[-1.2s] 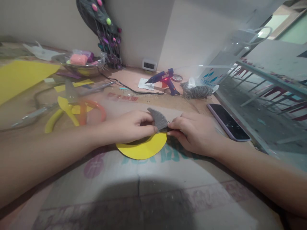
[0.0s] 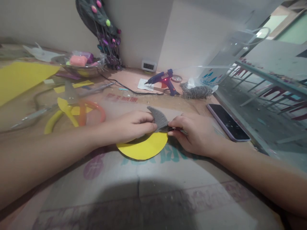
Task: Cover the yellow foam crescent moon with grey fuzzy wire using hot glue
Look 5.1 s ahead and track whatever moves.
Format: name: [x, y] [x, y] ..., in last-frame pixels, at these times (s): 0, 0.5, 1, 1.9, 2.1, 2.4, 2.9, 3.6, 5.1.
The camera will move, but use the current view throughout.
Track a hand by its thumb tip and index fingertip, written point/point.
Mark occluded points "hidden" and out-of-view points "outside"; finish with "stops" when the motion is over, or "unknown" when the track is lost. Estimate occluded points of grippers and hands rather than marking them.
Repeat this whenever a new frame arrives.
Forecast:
small dark wire cutters: [174, 129] [172, 130] [173, 130] [173, 129] [178, 124] [176, 128] [174, 129] [176, 128] [183, 127]
right hand: [169, 130]/[169, 127] [169, 131]/[170, 130] [168, 131]/[168, 129] [168, 130]/[169, 130] [172, 129]/[172, 121] [170, 130]/[170, 127] [168, 130]/[169, 127] [170, 129]/[169, 128] [167, 126]/[171, 134]

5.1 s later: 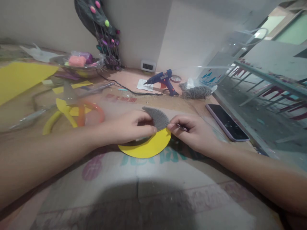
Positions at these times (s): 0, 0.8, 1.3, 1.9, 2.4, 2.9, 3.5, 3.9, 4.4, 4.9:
left hand: [157, 131]/[151, 134] [158, 124]/[150, 133] [161, 121]/[151, 133] [161, 122]/[151, 137] [161, 131]/[160, 132] [161, 132]/[161, 135] [158, 130]/[150, 135] [161, 131]/[157, 135] [154, 132]/[155, 137] [155, 133]/[159, 137]
right hand: [167, 127]/[170, 135] [167, 127]/[171, 134] [163, 132]/[172, 138] [162, 134]/[172, 140] [164, 133]/[170, 139] [171, 123]/[169, 124] [167, 127]/[168, 132] stops

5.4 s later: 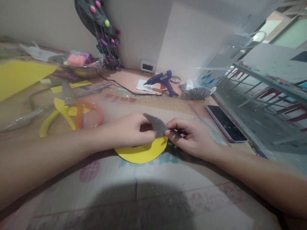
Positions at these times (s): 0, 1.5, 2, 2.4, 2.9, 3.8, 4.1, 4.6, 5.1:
small dark wire cutters: [179, 132] [169, 132] [170, 131] [169, 131] [166, 133] stops
left hand: [154, 134]/[162, 137] [161, 125]/[153, 134] [160, 124]/[153, 134] [160, 124]/[155, 133] [161, 125]/[156, 133] stops

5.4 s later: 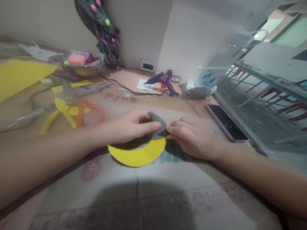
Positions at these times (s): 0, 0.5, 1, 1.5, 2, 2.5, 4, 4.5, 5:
yellow foam crescent partly wrapped in grey wire: [155, 146] [155, 147] [155, 147] [154, 147] [159, 138] [158, 135] [162, 131] [155, 136] [157, 135]
small dark wire cutters: [166, 134] [167, 135] [166, 134] [166, 135] [186, 127] [183, 128] [186, 126] [178, 132] [178, 130]
left hand: [162, 127]/[157, 134] [162, 127]/[155, 134] [162, 127]/[157, 134] [162, 127]/[156, 135] [161, 117]/[152, 128] [158, 125]/[150, 132] [158, 123]/[153, 129] [162, 121]/[146, 132] [156, 124]/[153, 130]
right hand: [168, 135]/[167, 133] [167, 137]/[167, 133] [168, 136]/[167, 133] [168, 136]/[167, 135] [168, 127]/[174, 130] [168, 127]/[171, 135] [172, 124]/[176, 131] [165, 135]/[169, 139] [167, 130]/[170, 136]

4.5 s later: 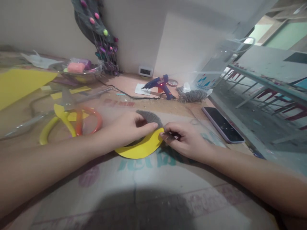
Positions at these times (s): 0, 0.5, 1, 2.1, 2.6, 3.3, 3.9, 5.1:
left hand: [159, 125]/[143, 136] [153, 128]/[150, 134] [153, 131]/[150, 135] [158, 126]/[148, 134] [158, 131]/[149, 137] [157, 129]/[152, 135] [155, 122]/[147, 134] [157, 124]/[146, 136]
right hand: [162, 138]/[166, 143] [163, 134]/[167, 140] [164, 136]/[166, 141] [165, 131]/[167, 137] [163, 135]/[168, 141] [165, 134]/[169, 140] [165, 133]/[169, 139] [164, 133]/[163, 131]

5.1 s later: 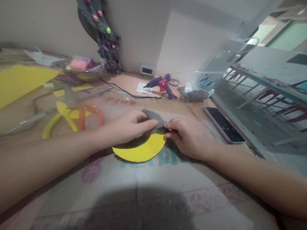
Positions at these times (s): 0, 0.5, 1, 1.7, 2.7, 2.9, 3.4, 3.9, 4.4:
yellow foam crescent partly wrapped in grey wire: [154, 142] [154, 142] [157, 137] [158, 138] [162, 135] [164, 134] stops
small dark wire cutters: [171, 130] [168, 131] [177, 130] [180, 128] [181, 127] [181, 124] [184, 121] [181, 126] [183, 124]
left hand: [158, 123]/[148, 135] [158, 123]/[148, 135] [159, 121]/[149, 134] [161, 128]/[147, 136] [159, 128]/[152, 136] [159, 128]/[155, 136] [157, 117]/[156, 131] [160, 129]/[152, 134] [160, 129]/[156, 132]
right hand: [165, 132]/[164, 130] [164, 133]/[163, 131] [164, 138]/[169, 126] [167, 129]/[169, 134] [169, 125]/[170, 130] [170, 123]/[171, 129] [172, 120]/[172, 127] [167, 124]/[170, 132] [170, 122]/[171, 128]

